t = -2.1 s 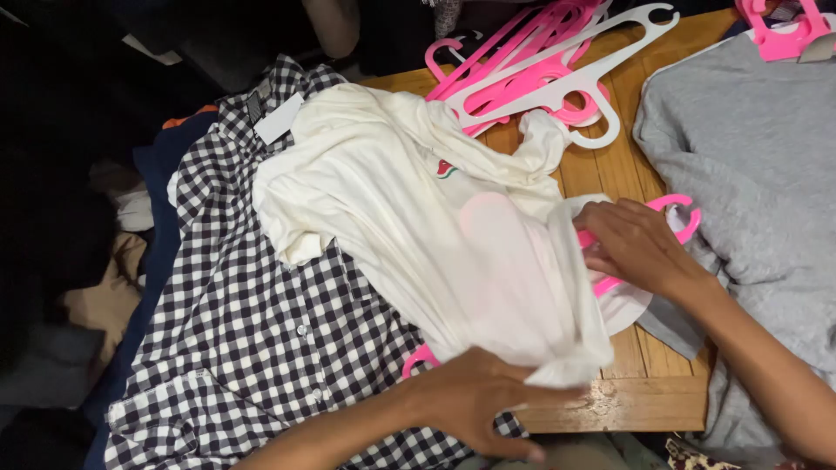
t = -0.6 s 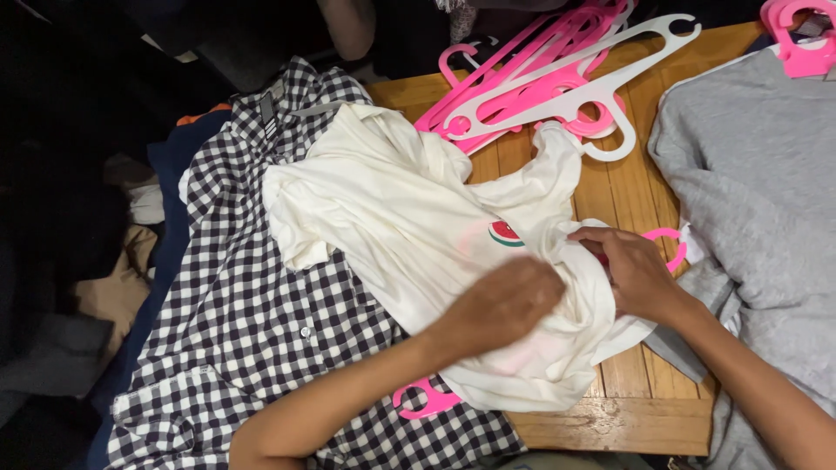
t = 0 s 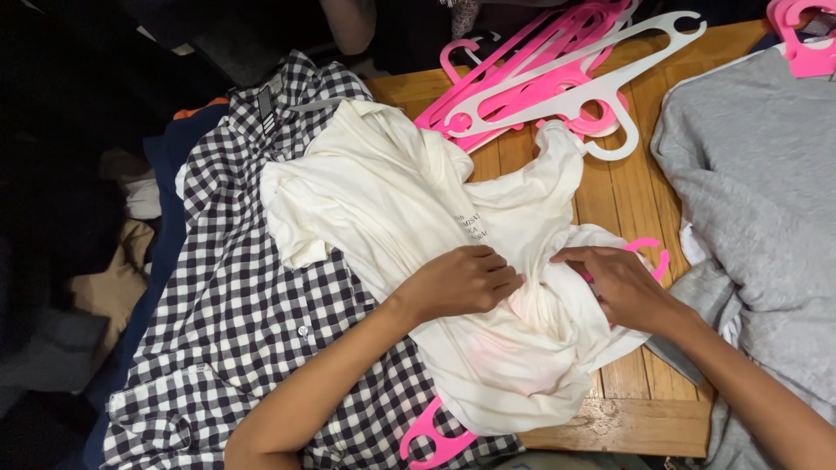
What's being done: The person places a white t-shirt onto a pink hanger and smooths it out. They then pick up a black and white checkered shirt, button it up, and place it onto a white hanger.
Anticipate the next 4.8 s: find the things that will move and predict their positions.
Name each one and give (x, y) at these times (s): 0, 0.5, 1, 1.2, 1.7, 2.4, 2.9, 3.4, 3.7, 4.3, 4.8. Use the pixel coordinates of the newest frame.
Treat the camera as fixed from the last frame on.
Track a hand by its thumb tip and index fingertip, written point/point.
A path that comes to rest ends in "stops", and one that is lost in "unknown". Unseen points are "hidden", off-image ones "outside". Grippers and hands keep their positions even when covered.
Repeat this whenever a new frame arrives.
white t-shirt with watermelon print: (451, 235) (451, 242) (462, 258) (470, 263) (478, 251) (543, 247) (575, 258) (583, 255) (581, 264) (578, 245) (565, 244)
pink plastic hanger: (536, 326) (536, 328) (526, 318) (528, 311) (549, 287) (604, 237) (634, 264) (621, 259) (613, 274) (632, 230) (641, 212)
left hand: (507, 282)/(494, 284) (519, 290)/(525, 282) (554, 366)/(559, 377) (567, 376)/(569, 382) (536, 302)/(523, 302) (544, 300)/(538, 282) (478, 242)/(473, 226) (504, 304)/(510, 278) (517, 284)/(521, 280) (448, 221)/(448, 227) (528, 311)/(530, 317)
right hand: (567, 298)/(566, 257) (567, 298)/(567, 251) (572, 289)/(567, 248) (570, 288)/(566, 249) (590, 267)/(590, 233) (678, 233)/(684, 200) (708, 252)/(714, 216) (693, 242)/(694, 214) (676, 255)/(674, 229) (703, 227)/(707, 200) (714, 221)/(713, 191)

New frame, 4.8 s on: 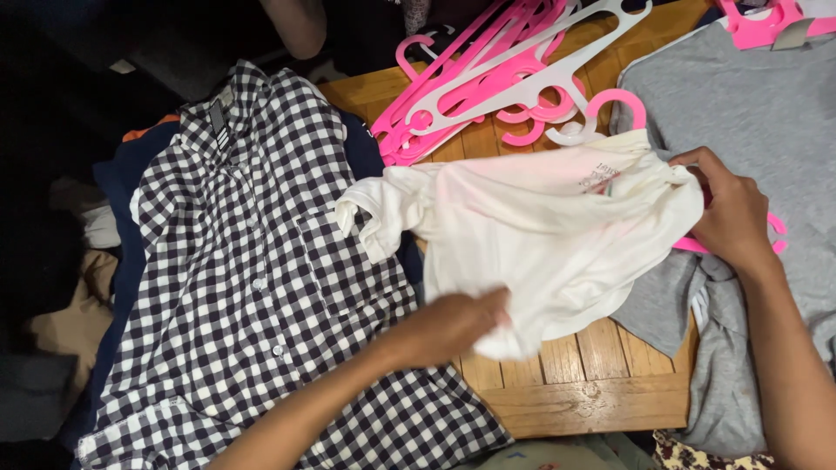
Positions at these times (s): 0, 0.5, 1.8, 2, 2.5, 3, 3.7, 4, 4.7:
white t-shirt with watermelon print: (536, 235) (532, 262) (533, 265) (532, 265) (528, 285) (528, 287) (541, 270) (541, 272) (538, 284)
pink plastic hanger: (607, 196) (583, 228) (579, 205) (577, 206) (547, 222) (547, 227) (605, 199) (604, 207) (574, 226)
left hand: (503, 308)/(508, 312) (455, 250)/(408, 251) (518, 372)/(476, 380) (511, 312)/(478, 318) (461, 254)/(487, 252) (468, 252)/(491, 255) (400, 214)/(409, 227) (408, 214)/(410, 266) (472, 259)/(471, 246)
right hand: (677, 198)/(674, 169) (655, 219)/(646, 189) (658, 213)/(650, 180) (665, 207)/(652, 179) (619, 225)/(616, 208) (619, 226)/(615, 212) (671, 193)/(690, 180) (670, 193)/(691, 182) (645, 206)/(653, 193)

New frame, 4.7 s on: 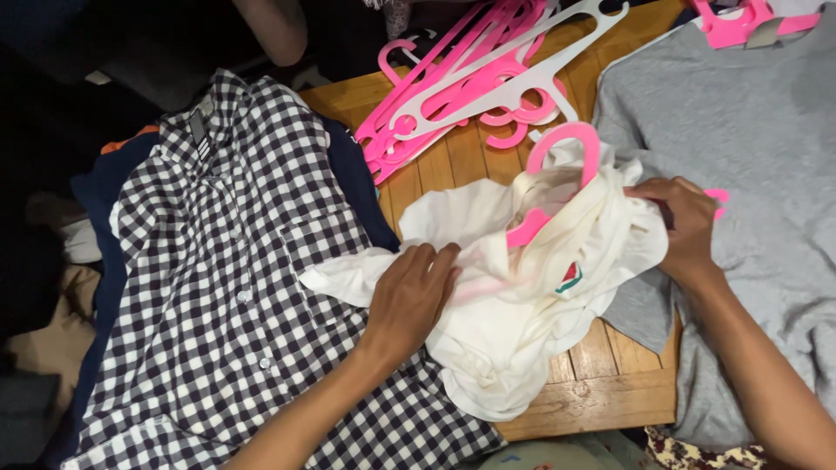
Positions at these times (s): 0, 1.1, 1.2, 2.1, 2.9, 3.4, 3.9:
white t-shirt with watermelon print: (522, 287) (541, 239) (526, 246) (542, 237) (549, 265) (552, 264) (539, 273)
pink plastic hanger: (555, 228) (449, 196) (447, 190) (463, 174) (507, 200) (518, 200) (544, 221)
left hand: (455, 265)/(453, 252) (380, 243)/(375, 225) (384, 247)/(376, 226) (386, 243)/(377, 220) (402, 259)/(392, 243) (404, 262)/(393, 251) (403, 269)/(405, 264)
right hand: (625, 206)/(632, 193) (702, 203)/(657, 187) (691, 227)/(628, 197) (700, 248)/(704, 272) (755, 173)/(727, 147) (752, 169)/(764, 136) (628, 204)/(634, 194)

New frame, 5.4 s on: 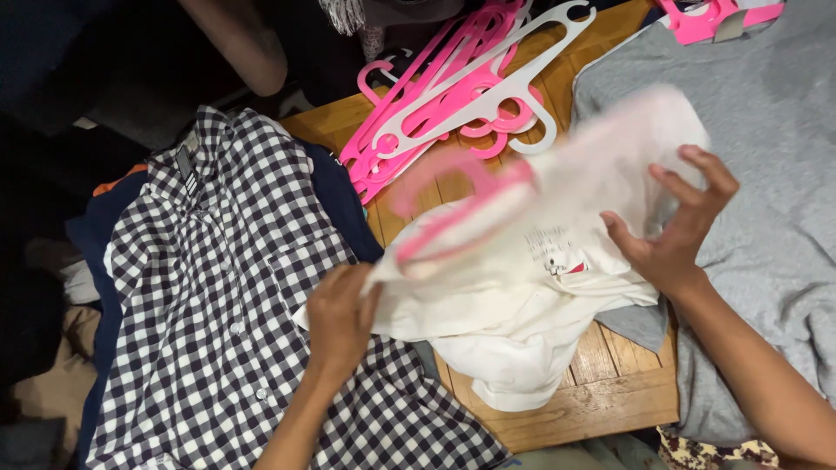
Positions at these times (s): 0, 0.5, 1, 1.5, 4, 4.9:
white t-shirt with watermelon print: (522, 268) (489, 264) (478, 259) (445, 274) outside (732, 91)
pink plastic hanger: (477, 209) (382, 161) (343, 149) (358, 153) outside outside
left hand: (378, 279)/(379, 270) (328, 259)/(330, 266) (308, 260)/(311, 251) (315, 258)/(322, 267) (728, 80)/(731, 82) (633, 26)/(631, 22)
right hand: (605, 214)/(657, 170) (609, 287)/(613, 291) (652, 226)/(619, 233) (603, 329)/(552, 280) outside outside

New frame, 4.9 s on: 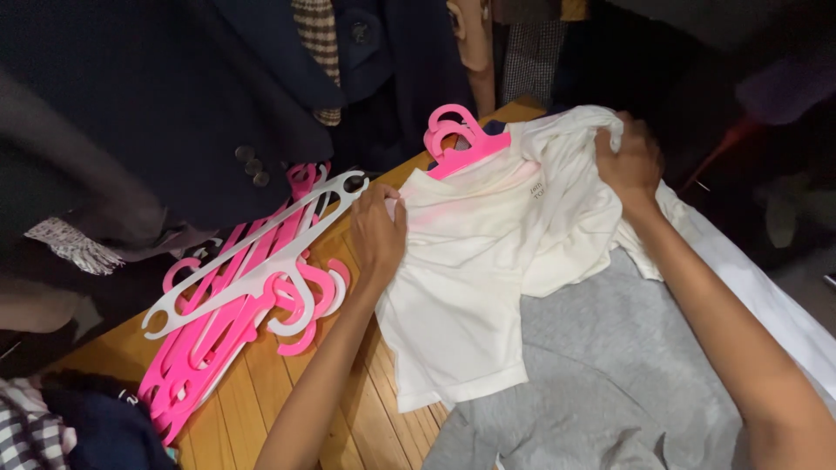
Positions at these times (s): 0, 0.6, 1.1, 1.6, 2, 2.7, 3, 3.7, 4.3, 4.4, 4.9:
white t-shirt with watermelon print: (509, 235) (518, 239) (615, 329) (692, 398) (639, 394) (664, 442) (654, 449) (632, 378) (709, 451) outside outside
left hand: (398, 202)/(394, 200) (550, 306)/(585, 304) (536, 352)/(591, 334) (542, 444)/(560, 401) outside outside outside (387, 351)/(385, 346) (471, 343)/(474, 258) (528, 369)/(539, 304) (544, 365)/(513, 307)
right hand: (603, 126)/(613, 118) (680, 144)/(670, 138) outside outside outside outside outside (585, 438)/(575, 378) (598, 442)/(586, 386) (594, 441)/(584, 385) (600, 433)/(601, 369)

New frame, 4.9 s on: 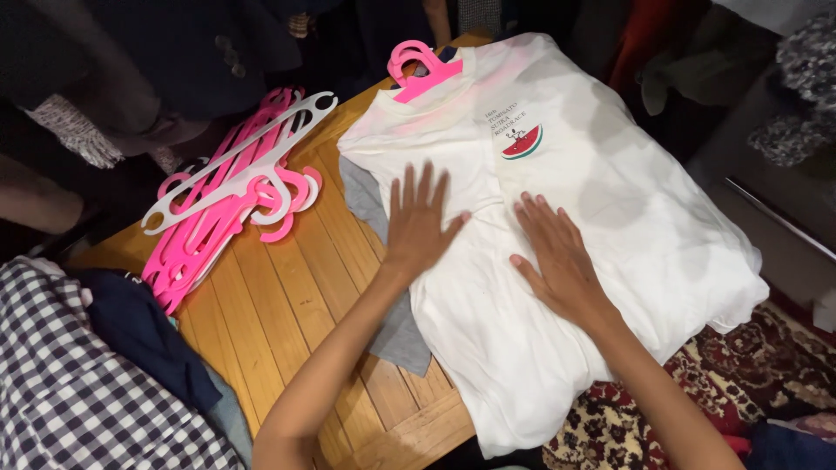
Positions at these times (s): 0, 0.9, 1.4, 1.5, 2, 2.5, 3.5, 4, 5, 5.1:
black and white checkered shirt: (85, 385) (85, 385) (85, 385) (85, 385) outside (130, 455) (302, 419) (265, 428) (273, 377) (290, 370)
plain white garment: hidden hidden outside outside outside outside (19, 428) stops
left hand: (467, 212)/(446, 175) (271, 359)/(250, 311) outside/(34, 457) outside outside outside (188, 369)/(148, 352) (125, 393)/(152, 376) outside outside
right hand: (508, 259)/(510, 212) (424, 291)/(403, 259) (187, 423)/(163, 407) (170, 420)/(146, 390) (106, 431)/(108, 434) (256, 305)/(273, 293) (305, 244)/(300, 233) (294, 244)/(301, 235) (475, 148)/(472, 135) (468, 113)/(470, 113)

